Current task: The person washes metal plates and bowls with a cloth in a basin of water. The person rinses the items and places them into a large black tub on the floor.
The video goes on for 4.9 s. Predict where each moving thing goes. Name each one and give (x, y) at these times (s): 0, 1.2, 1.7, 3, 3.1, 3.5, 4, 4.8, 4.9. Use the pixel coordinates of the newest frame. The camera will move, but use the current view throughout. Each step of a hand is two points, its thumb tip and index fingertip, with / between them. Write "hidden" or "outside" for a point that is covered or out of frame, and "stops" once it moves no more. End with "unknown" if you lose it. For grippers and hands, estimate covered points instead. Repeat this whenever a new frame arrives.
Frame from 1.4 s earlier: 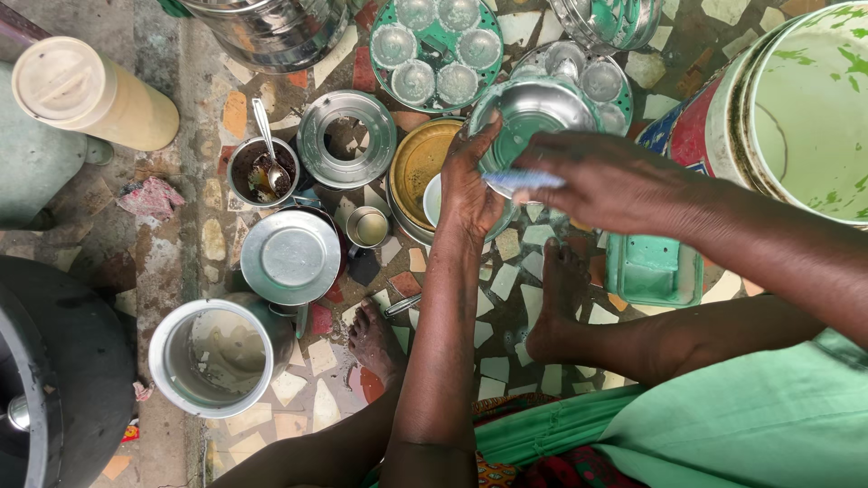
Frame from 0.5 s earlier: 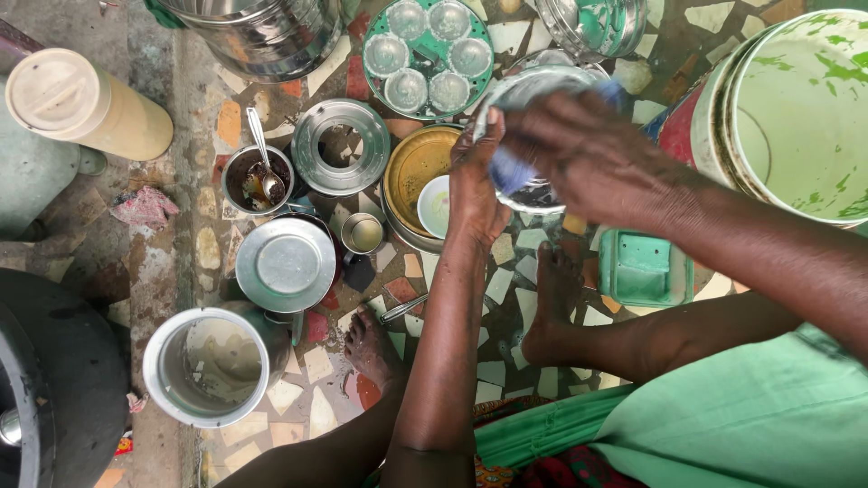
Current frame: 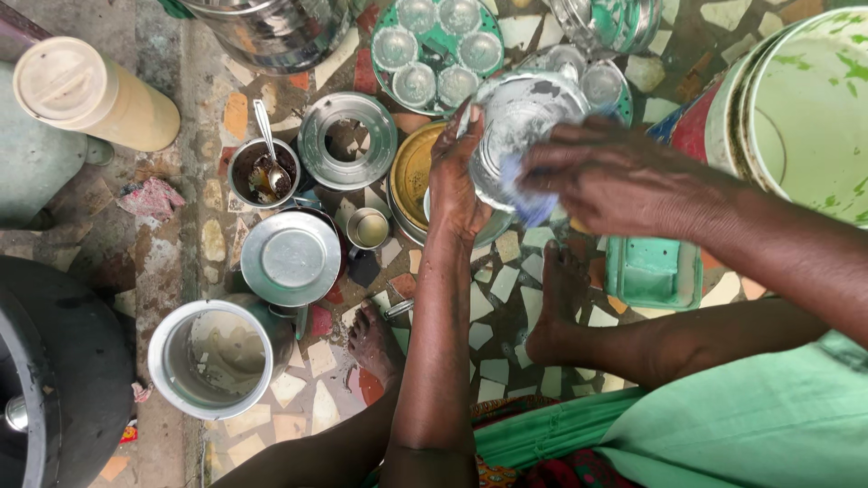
small steel bowl: (532, 138) (529, 153) (526, 172) (506, 182) (502, 177) (500, 180) (515, 175) (509, 188) (501, 180)
blue scrubbing cloth: (529, 187) (528, 143) (572, 100) (566, 169) (595, 130) (516, 203) (506, 218) (499, 246) (508, 239)
left hand: (476, 119)/(486, 94) (485, 113)/(497, 100) (498, 145)/(494, 126) (478, 171)/(472, 152) (472, 165)/(470, 150) (482, 168)/(479, 156) (495, 172)/(494, 162) (489, 173)/(489, 163) (474, 167)/(473, 164)
right hand: (565, 198)/(514, 185) (565, 161)/(524, 121) (615, 124)/(584, 96) (547, 180)/(546, 168) (579, 148)/(582, 128) (527, 223)/(501, 199) (525, 219)/(504, 183) (505, 249)/(489, 221) (511, 245)/(495, 219)

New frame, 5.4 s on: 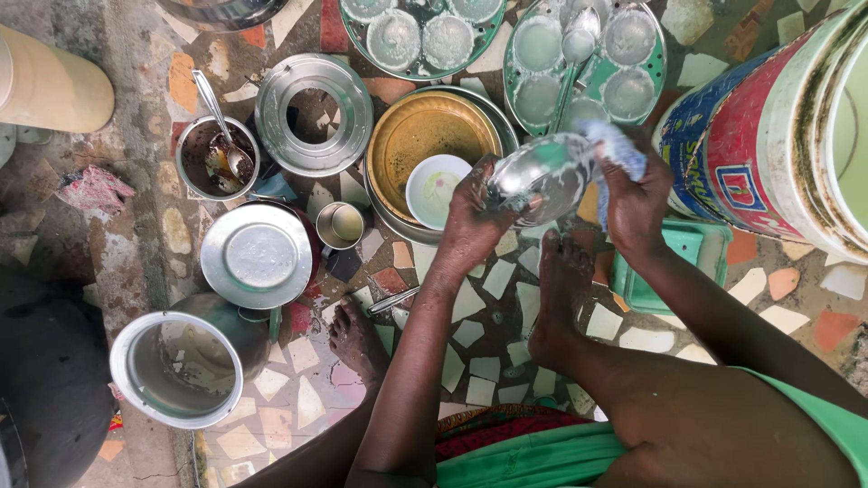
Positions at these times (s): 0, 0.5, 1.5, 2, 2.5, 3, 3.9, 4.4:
small steel bowl: (540, 180) (540, 193) (537, 186) (545, 192) (546, 196) (558, 187) (563, 196) (550, 197)
blue scrubbing cloth: (614, 152) (589, 159) (567, 174) (576, 174) (564, 210) (628, 147) (548, 230) (631, 171)
left hand: (538, 201)/(519, 170) (540, 214)/(524, 185) (513, 177)/(508, 166) (528, 188)/(513, 174) (558, 231)/(535, 180) (555, 220)/(546, 179) (567, 234)/(559, 211) (549, 221)/(545, 192)
right hand: (594, 164)/(596, 136) (572, 157)/(576, 130) (543, 196)/(556, 142) (577, 179)/(592, 125) (560, 219)/(543, 198) (592, 151)/(584, 139) (554, 221)/(561, 200) (595, 179)/(592, 160)

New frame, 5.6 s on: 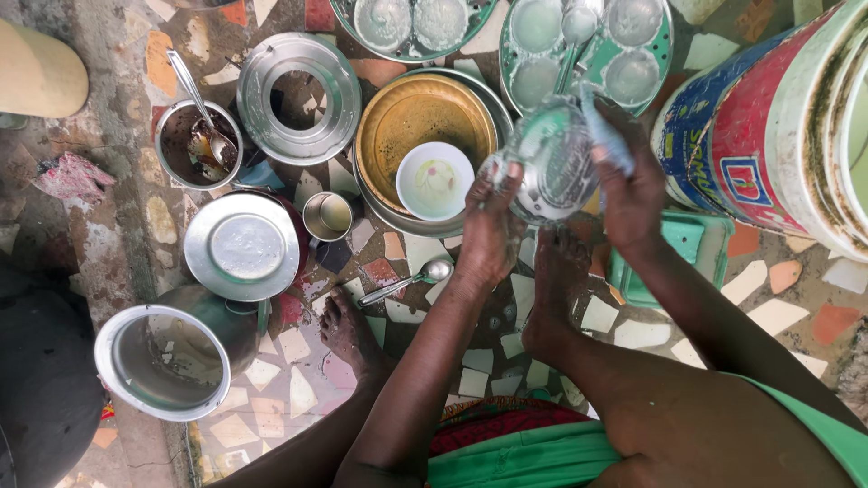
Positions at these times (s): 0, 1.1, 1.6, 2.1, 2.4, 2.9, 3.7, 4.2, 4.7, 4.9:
small steel bowl: (551, 163) (561, 198) (554, 205) (549, 207) (558, 192) (533, 184) (535, 188) (540, 188) (526, 177) (522, 175)
blue scrubbing cloth: (608, 136) (623, 172) (599, 190) (570, 221) (637, 187) (527, 231) (527, 224) (548, 164) (521, 217) (590, 250)
left hand: (514, 169)/(519, 163) (562, 220)/(558, 194) (563, 223)/(561, 191) (567, 236)/(562, 206) (544, 202)/(538, 171) (509, 185)/(521, 182) (488, 174)/(486, 175) (516, 168)/(514, 161) (506, 161)/(512, 147) (498, 151)/(499, 142)
right hand: (599, 171)/(599, 111) (583, 210)/(580, 171) (604, 173)/(600, 150) (560, 238)/(564, 206) (659, 163)/(627, 152) (518, 268)/(521, 203) (539, 259)/(525, 230) (563, 204)/(548, 176) (546, 240)/(527, 215) (606, 250)/(593, 230)

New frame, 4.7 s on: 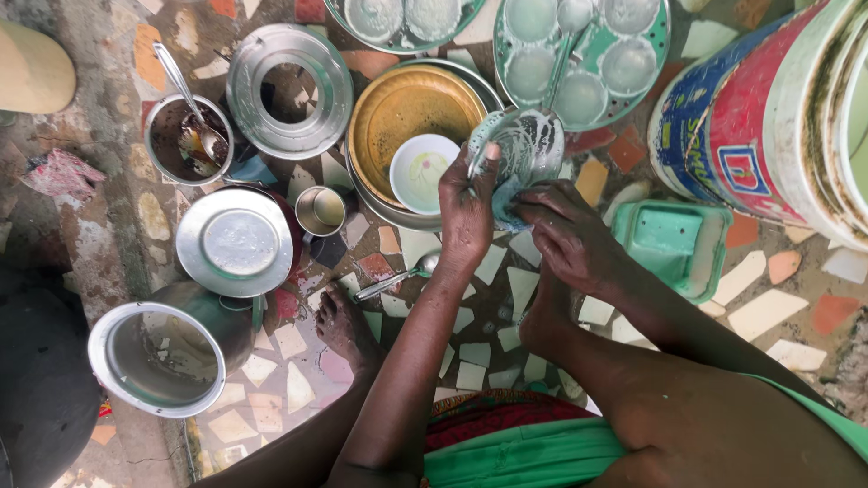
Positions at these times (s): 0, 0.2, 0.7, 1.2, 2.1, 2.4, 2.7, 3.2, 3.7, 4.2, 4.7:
small steel bowl: (515, 165) (512, 164) (535, 171) (562, 182) (570, 196) (566, 196) (567, 192) (552, 179) (559, 201) (592, 162) (585, 159)
blue scrubbing cloth: (510, 206) (581, 238) (685, 259) stops
left hand: (494, 150)/(501, 135) (487, 140)/(488, 130) (508, 146)/(503, 133) (532, 159)/(523, 146) (548, 180)/(550, 140) (542, 182)/(546, 143) (552, 173)/(561, 143) (526, 179)/(510, 143) (525, 204)/(517, 163) (565, 161)/(566, 158) (552, 160)/(552, 147)
right hand: (538, 230)/(517, 205) (598, 238)/(585, 218) (691, 296)/(687, 256) (546, 312)/(550, 237) (549, 311)/(545, 236) (550, 309)/(549, 243) (548, 313)/(563, 241) (554, 268)/(539, 210) (552, 248)/(541, 219) (555, 280)/(566, 216) (547, 290)/(562, 230)

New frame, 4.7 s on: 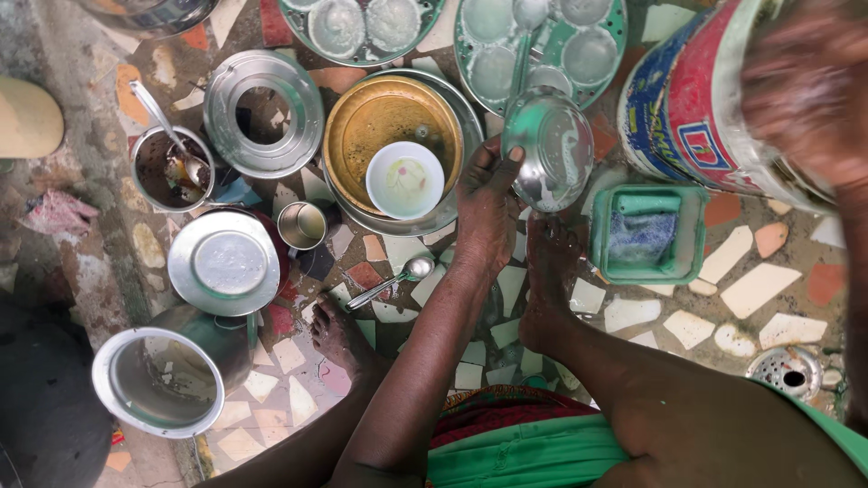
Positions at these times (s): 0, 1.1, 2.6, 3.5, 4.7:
small steel bowl: (548, 149) (537, 165) (540, 152) (554, 154) (521, 171)
left hand: (516, 153)/(517, 141) (502, 155)/(510, 146) (506, 160)/(501, 142) (490, 154)/(497, 133) (487, 150)/(493, 122)
right hand: (529, 280)/(539, 220) (564, 131)/(554, 121) (532, 302)/(542, 219) (584, 174)/(592, 122) (515, 254)/(520, 163)

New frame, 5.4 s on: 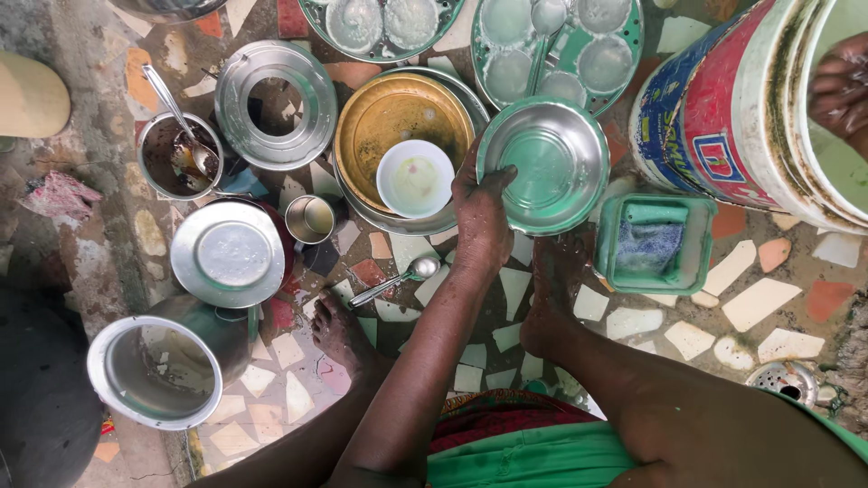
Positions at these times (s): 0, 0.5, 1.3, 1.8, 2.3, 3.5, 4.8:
small steel bowl: (542, 165) (526, 168) (523, 192) (530, 155) (525, 173) (561, 190) (537, 186)
left hand: (511, 172)/(494, 126) (475, 144)/(490, 133) (491, 158)/(501, 152) (528, 160)/(508, 130) (481, 150)/(486, 135) (496, 157)/(526, 151) (492, 158)/(496, 146)
right hand: (542, 303)/(545, 234) (522, 280)/(521, 206) (539, 261)/(533, 178) (534, 224)/(522, 205) (536, 236)/(526, 218) (546, 244)/(534, 186) (533, 280)/(513, 226)

